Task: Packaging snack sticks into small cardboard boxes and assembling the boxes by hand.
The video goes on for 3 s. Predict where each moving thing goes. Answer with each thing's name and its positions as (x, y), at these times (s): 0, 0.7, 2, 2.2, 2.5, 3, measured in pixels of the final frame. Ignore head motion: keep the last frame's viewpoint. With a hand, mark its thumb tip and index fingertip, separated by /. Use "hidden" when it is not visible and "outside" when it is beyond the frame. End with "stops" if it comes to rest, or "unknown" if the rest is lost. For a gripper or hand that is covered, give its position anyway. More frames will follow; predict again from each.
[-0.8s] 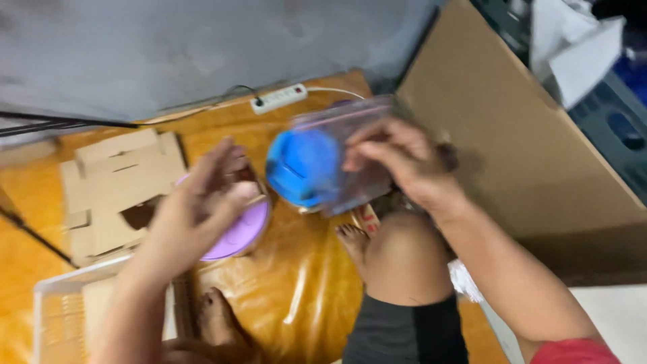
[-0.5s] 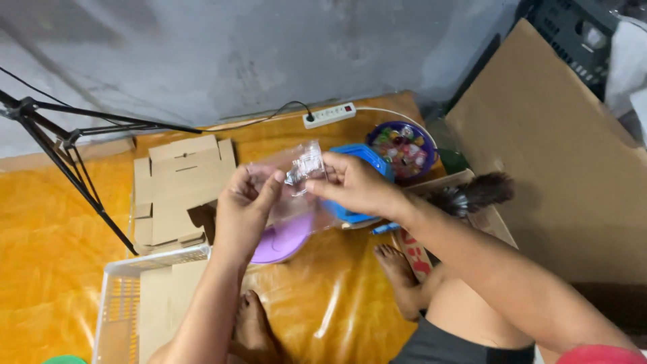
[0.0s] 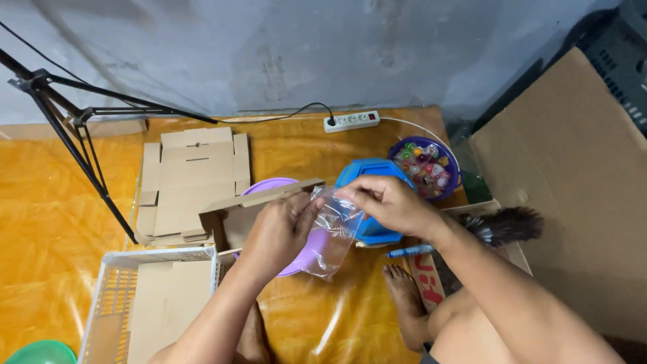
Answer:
clear plastic zip bag: (329, 231) (323, 203) (302, 204) (300, 204) (303, 208) (312, 212)
blue hexagonal plastic lid: (376, 200) (376, 200) (372, 201) (376, 194) (433, 186) (464, 225)
left hand: (321, 203)/(313, 217) (350, 212)/(323, 174) (283, 190)/(286, 195) (280, 191)/(282, 197) (281, 192)/(283, 200) (294, 199)/(297, 204)
right hand: (347, 190)/(340, 196) (344, 211)/(344, 205) (365, 233)/(363, 203) (369, 225)/(368, 190) (414, 208)/(433, 174) (442, 239)/(460, 215)

